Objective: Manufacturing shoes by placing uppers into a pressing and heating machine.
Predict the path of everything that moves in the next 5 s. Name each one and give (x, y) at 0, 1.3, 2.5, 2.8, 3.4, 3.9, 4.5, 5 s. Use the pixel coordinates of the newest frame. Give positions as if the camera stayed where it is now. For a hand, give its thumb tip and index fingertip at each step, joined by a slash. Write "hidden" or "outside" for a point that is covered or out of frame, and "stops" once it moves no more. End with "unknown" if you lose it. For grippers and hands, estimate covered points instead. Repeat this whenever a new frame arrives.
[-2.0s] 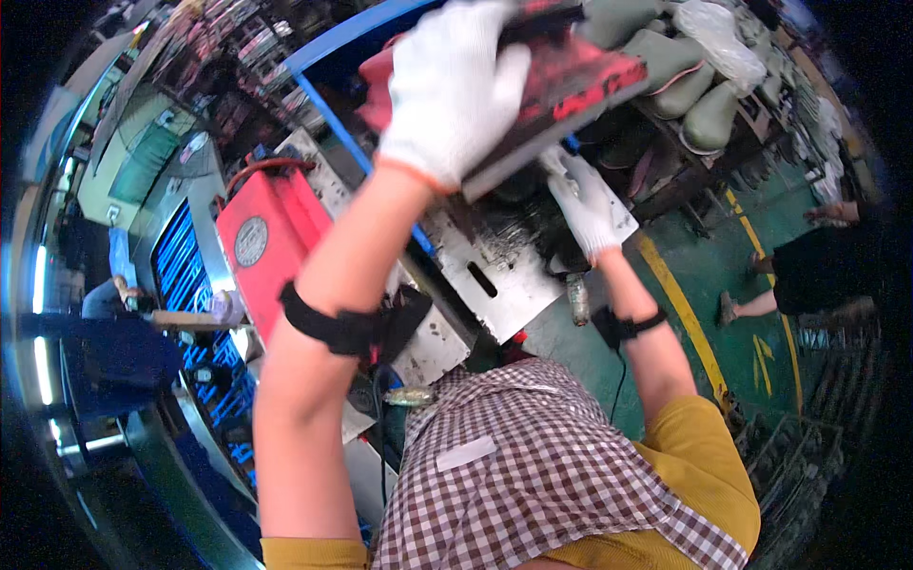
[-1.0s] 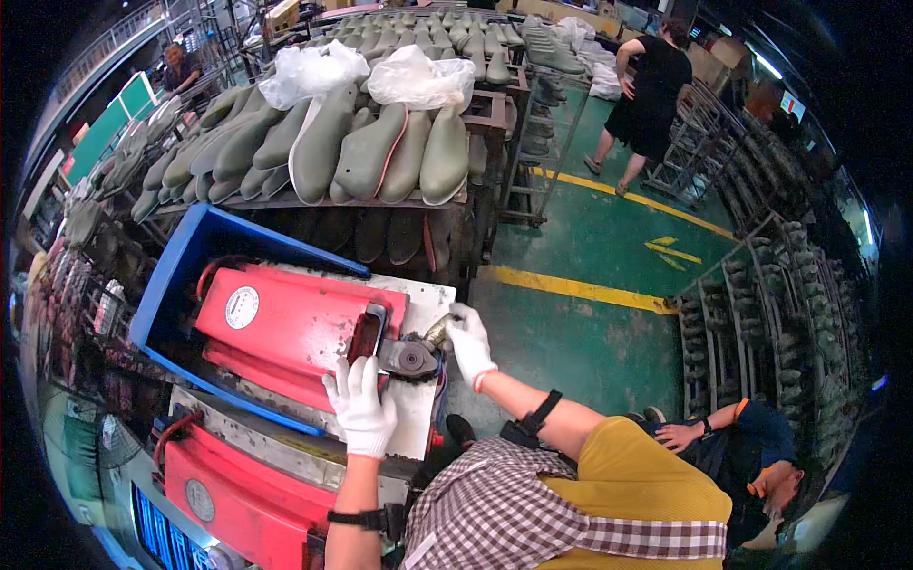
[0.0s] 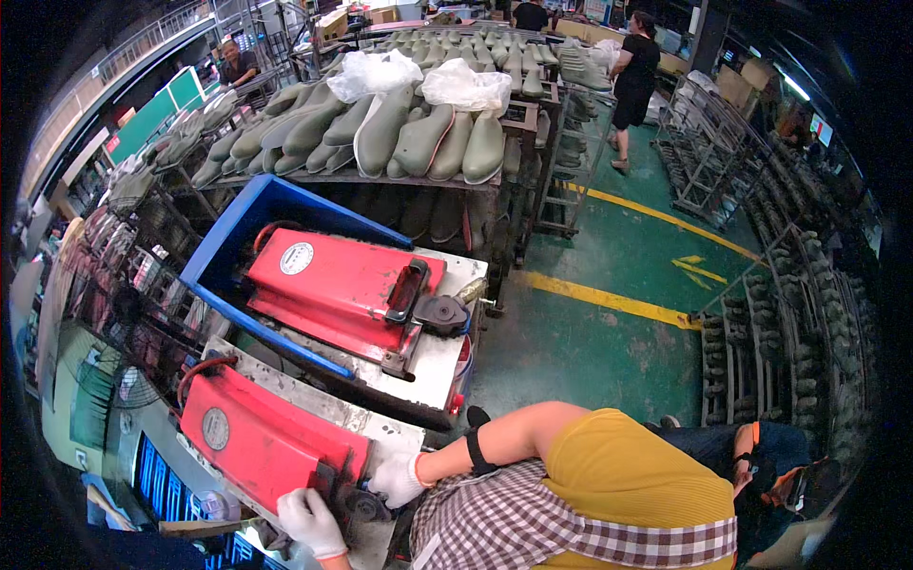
left hand: (307, 493)/(305, 494) (349, 474)/(343, 490) (353, 472)/(350, 485) (353, 471)/(349, 485) (353, 470)/(349, 481) stops

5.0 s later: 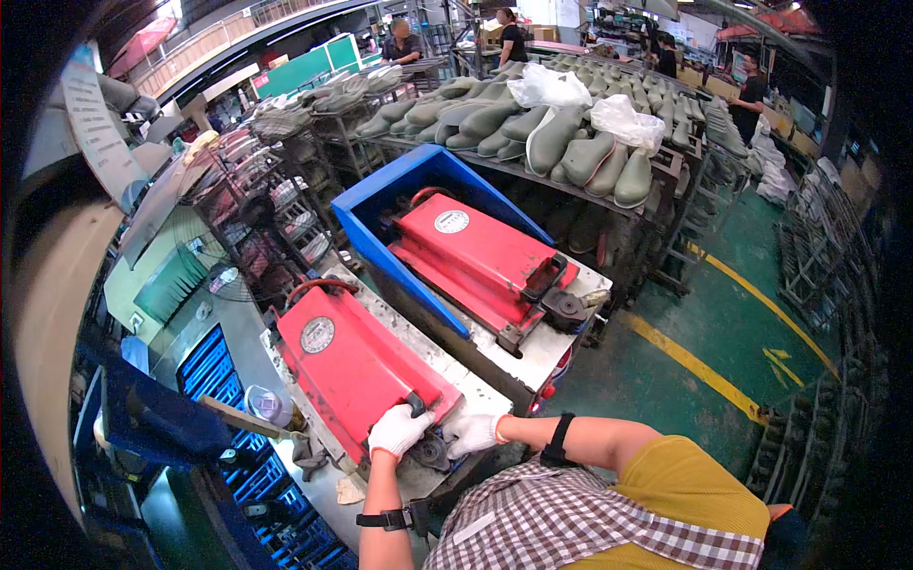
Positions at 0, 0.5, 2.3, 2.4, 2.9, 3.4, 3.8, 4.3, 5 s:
press locking lever with brass handle: (456, 442) (463, 442) (446, 494) stops
black leather shoe: hidden hidden (335, 484) (336, 502) (310, 557) (290, 526) stops
black leather shoe: hidden hidden hidden hidden hidden hidden hidden outside (380, 521)
left hand: (432, 416)/(418, 424) (445, 410)/(426, 416) (361, 509)/(349, 480) (344, 518)/(346, 491) (299, 558)/(295, 562) (314, 553)/(299, 567) outside outside (406, 550)/(400, 538)
right hand: (450, 456)/(450, 445) (461, 455)/(463, 453) (375, 487)/(353, 456) (385, 504)/(355, 476) (427, 456)/(410, 452) (431, 454)/(416, 451) (441, 440)/(431, 436) (441, 440)/(430, 438) (412, 517)/(386, 484)

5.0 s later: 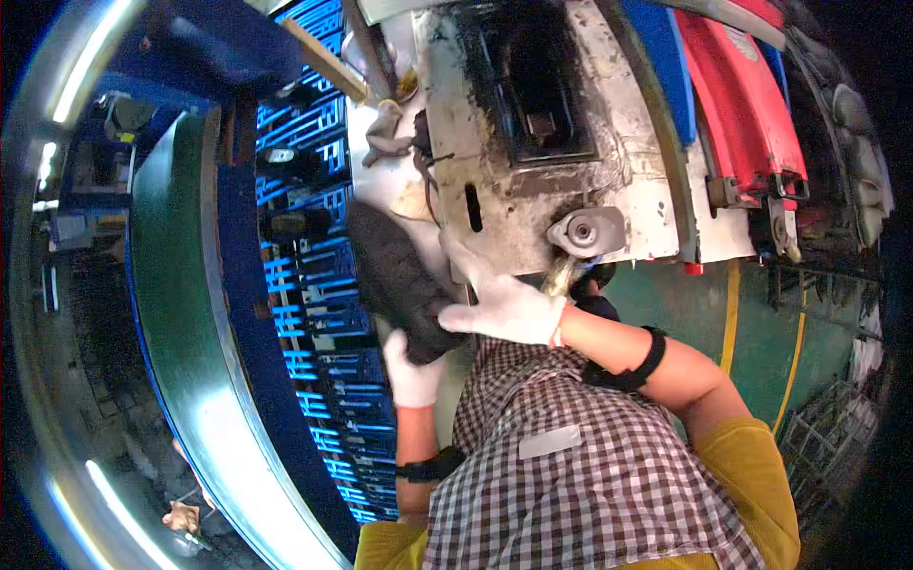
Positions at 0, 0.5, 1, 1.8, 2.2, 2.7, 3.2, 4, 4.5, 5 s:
red press lid with white badge: (742, 107) (742, 107) (742, 107) (742, 107) (742, 107) (742, 107) (729, 80) (740, 8) (740, 8) hidden
red press lid with gray badge: outside outside outside (535, 75) (522, 78) (531, 86) stops
press locking lever with brass handle: (785, 239) (785, 239) (785, 239) (785, 239) (785, 239) (778, 248) (767, 247) (767, 254) stops
press locking lever with brass handle: (559, 275) (559, 275) (559, 275) (549, 306) (622, 245) stops
black leather shoe: (404, 278) (532, 92) (538, 95) hidden hidden hidden hidden hidden hidden hidden
black leather shoe: hidden hidden hidden hidden hidden hidden hidden (757, 142) (457, 219) (324, 301)
left hand: (407, 331)/(410, 307) (385, 141)/(290, 82) unknown
right hand: (455, 306)/(450, 236) (515, 99)/(540, 55) (544, 122)/(564, 85) (537, 278)/(509, 283) (654, 262)/(637, 255) (776, 239)/(774, 241) (766, 236)/(767, 222) (774, 172)/(744, 156) (571, 289)/(525, 213) (576, 256)/(556, 218)

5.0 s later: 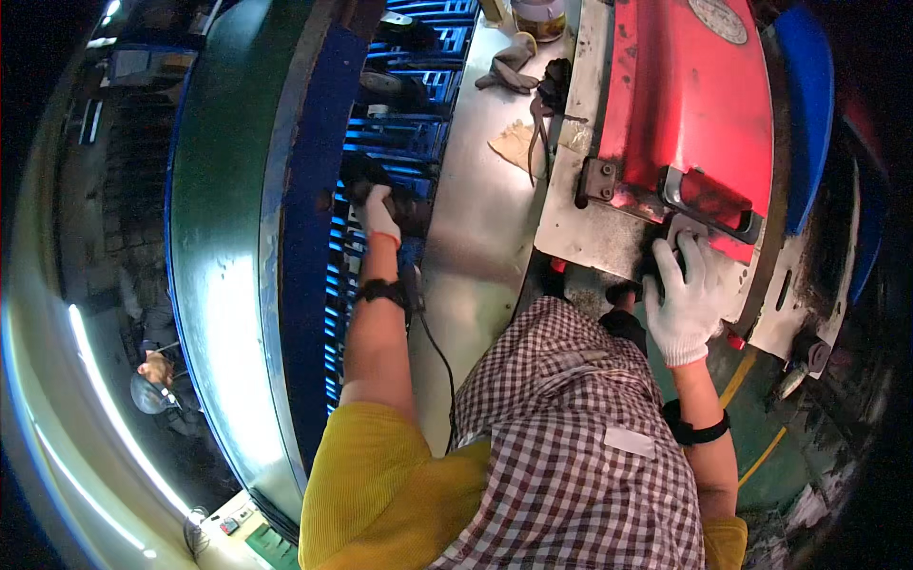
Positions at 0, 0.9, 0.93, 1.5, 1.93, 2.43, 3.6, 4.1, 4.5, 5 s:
black leather shoe: (388, 197) (375, 157) stops
black leather shoe: hidden hidden hidden hidden hidden hidden hidden hidden (380, 320) (680, 200)
left hand: (379, 184)/(379, 186) (461, 264)/(431, 241) (462, 263)/(432, 241) (462, 258)/(428, 241) (462, 257)/(428, 239) (413, 287)/(388, 288) (359, 326)/(353, 337) (384, 322)/(375, 313) (394, 343)/(402, 330) (627, 331)/(633, 252)
right hand: (658, 284)/(663, 243) (689, 290)/(704, 266) (696, 290)/(712, 271) (705, 287)/(710, 280) (707, 286)/(712, 279) (707, 284)/(712, 275) (728, 283)/(736, 273) (752, 286)/(758, 277) (719, 288)/(730, 268) (683, 360)/(719, 247)

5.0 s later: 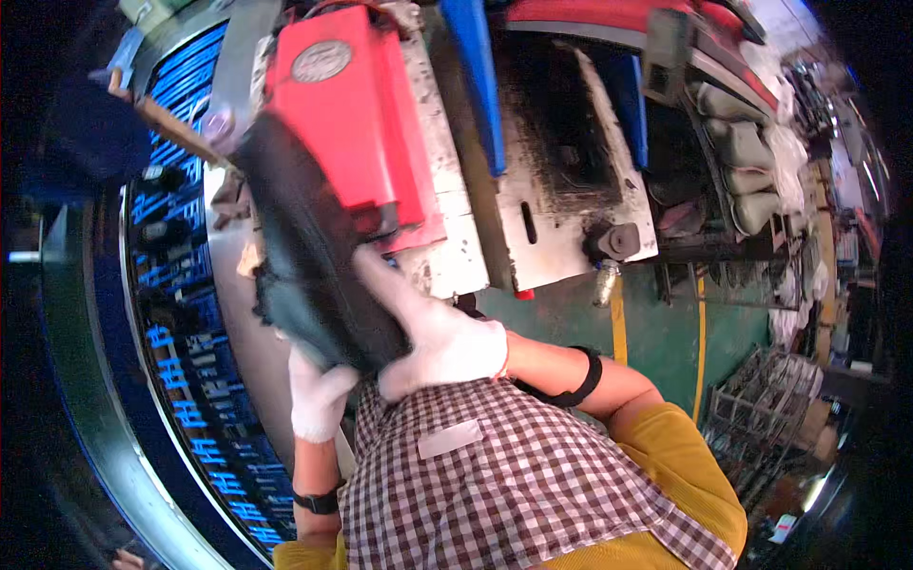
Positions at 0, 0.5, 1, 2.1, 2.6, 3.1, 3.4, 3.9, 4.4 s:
red press lid with white badge: (642, 26) (642, 26) (683, 58) (600, 110) (591, 101) stops
press locking lever with brass handle: (605, 282) (605, 282) (605, 282) (657, 261) (661, 253) stops
black leather shoe: (317, 249) (585, 118) (592, 120) hidden hidden hidden hidden hidden hidden
left hand: (351, 373)/(326, 309) (658, 6)/outside (755, 33)/(730, 7) (608, 229)/(638, 200) (400, 244)/(374, 236) (440, 237)/(384, 242) (441, 237)/(388, 243) (432, 240)/(390, 237) (419, 241)/(391, 236)
right hand: (395, 369)/(370, 258) (570, 147)/(591, 112) (573, 147)/(590, 121) (669, 273)/(656, 267) (488, 267)/(481, 268) (409, 314)/(418, 308) (410, 310)/(423, 305) (408, 303)/(424, 302) (409, 302)/(422, 301)

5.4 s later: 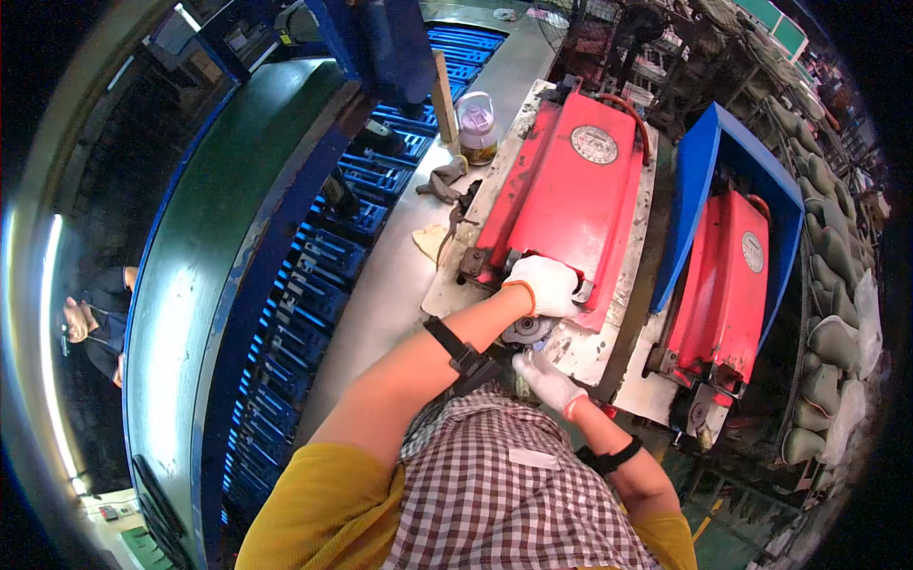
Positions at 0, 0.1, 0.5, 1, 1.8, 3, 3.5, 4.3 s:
red press lid with gray badge: (568, 202) (568, 202) (571, 199) (609, 171) (634, 121) hidden hidden hidden
press locking lever with brass handle: (531, 363) (525, 365) (493, 349) (482, 353) stops
black leather shoe: hidden hidden hidden (563, 244) (436, 244) (324, 229) stops
left hand: (572, 310)/(558, 296) (569, 310)/(555, 297) (575, 307)/(562, 294) (646, 176)/(656, 126) (422, 273)/(444, 253) (363, 303)/(339, 288) (372, 320)/(349, 301) (343, 287)/(340, 270)
right hand: (516, 353)/(519, 353) (508, 361)/(518, 371) (480, 355)/(479, 367) (550, 246)/(579, 232) (464, 290)/(478, 247) (529, 315)/(530, 305) stops

